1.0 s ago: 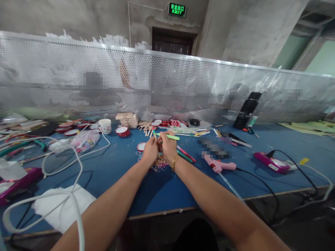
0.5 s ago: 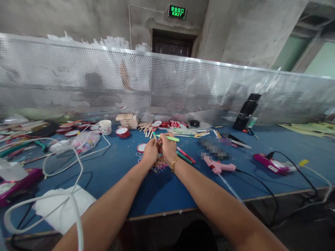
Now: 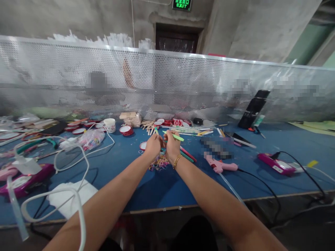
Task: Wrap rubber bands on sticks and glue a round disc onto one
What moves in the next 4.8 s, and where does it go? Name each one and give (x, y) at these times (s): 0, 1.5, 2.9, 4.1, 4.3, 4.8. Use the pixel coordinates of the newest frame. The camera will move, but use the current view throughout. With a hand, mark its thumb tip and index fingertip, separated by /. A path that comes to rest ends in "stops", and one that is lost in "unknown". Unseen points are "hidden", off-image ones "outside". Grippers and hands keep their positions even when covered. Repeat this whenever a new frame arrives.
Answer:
light green marker: (176, 137) (169, 138) (161, 139) (162, 138) stops
wooden craft sticks with colored tips: (158, 136) (149, 137) stops
left hand: (162, 135)/(161, 140) (151, 136)/(152, 142) (155, 141)/(154, 147) stops
right hand: (167, 130)/(168, 134) (160, 133)/(162, 133) (153, 138)/(155, 139) (155, 136)/(156, 137) stops

